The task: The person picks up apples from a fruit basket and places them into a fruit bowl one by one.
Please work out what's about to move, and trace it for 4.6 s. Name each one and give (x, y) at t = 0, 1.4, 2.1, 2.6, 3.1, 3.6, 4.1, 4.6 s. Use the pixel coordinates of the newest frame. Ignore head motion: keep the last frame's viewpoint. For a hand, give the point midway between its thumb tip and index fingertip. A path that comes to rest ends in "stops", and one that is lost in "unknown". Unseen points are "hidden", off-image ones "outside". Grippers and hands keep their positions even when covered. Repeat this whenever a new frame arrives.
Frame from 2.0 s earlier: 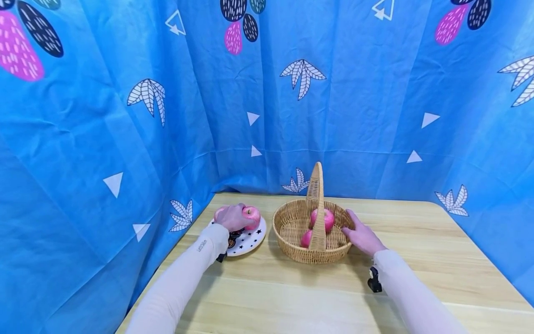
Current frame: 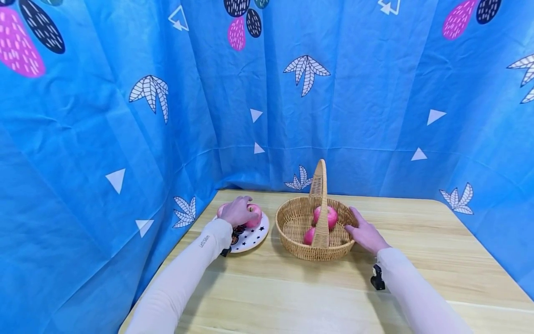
left hand: (251, 207) (271, 200) (284, 199) (294, 201) (304, 210) (312, 220) (317, 227) (314, 231)

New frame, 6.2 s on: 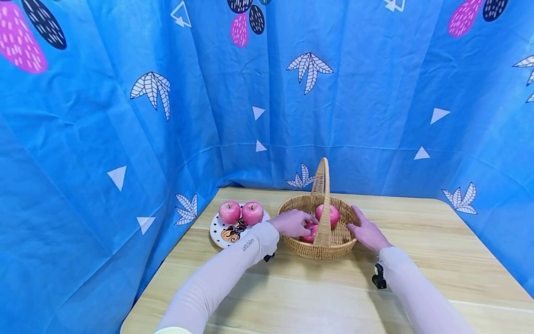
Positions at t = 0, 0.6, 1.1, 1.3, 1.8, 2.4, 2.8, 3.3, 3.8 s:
pink apple with yellowish top: (310, 234) (312, 231) (310, 230) (310, 230) (309, 229) (304, 227) stops
left hand: (312, 230) (314, 232) (312, 229) (309, 223) (306, 228) (307, 218) (303, 222) stops

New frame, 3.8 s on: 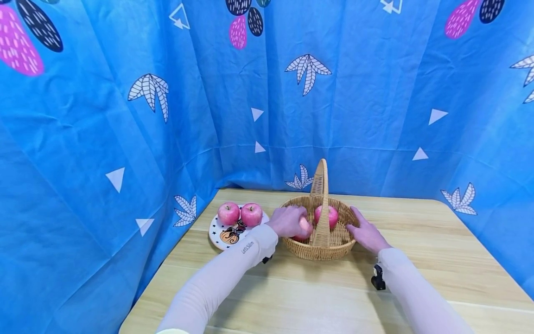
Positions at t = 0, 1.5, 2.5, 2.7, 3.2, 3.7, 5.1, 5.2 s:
pink apple with yellowish top: (301, 228) (296, 212) (271, 209) (265, 211) (252, 216) (242, 221) (222, 230) (222, 230)
left hand: (304, 225) (297, 211) (272, 208) (266, 208) (252, 213) (240, 219) (219, 229) (218, 230)

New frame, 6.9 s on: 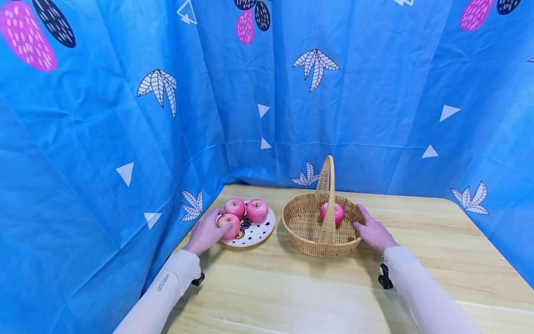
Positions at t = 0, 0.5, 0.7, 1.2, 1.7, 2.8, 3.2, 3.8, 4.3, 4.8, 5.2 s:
left hand: (225, 218) (230, 212) (236, 210) (254, 209) (266, 207) (294, 198) (302, 196) (309, 197) (320, 199) (324, 203) (324, 205)

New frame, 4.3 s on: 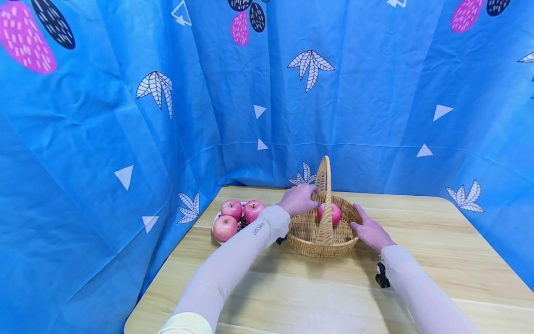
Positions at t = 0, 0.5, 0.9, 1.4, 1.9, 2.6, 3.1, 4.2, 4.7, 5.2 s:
left hand: (317, 199) (321, 203) (321, 205) (319, 214) (318, 216) (320, 216) (317, 214) stops

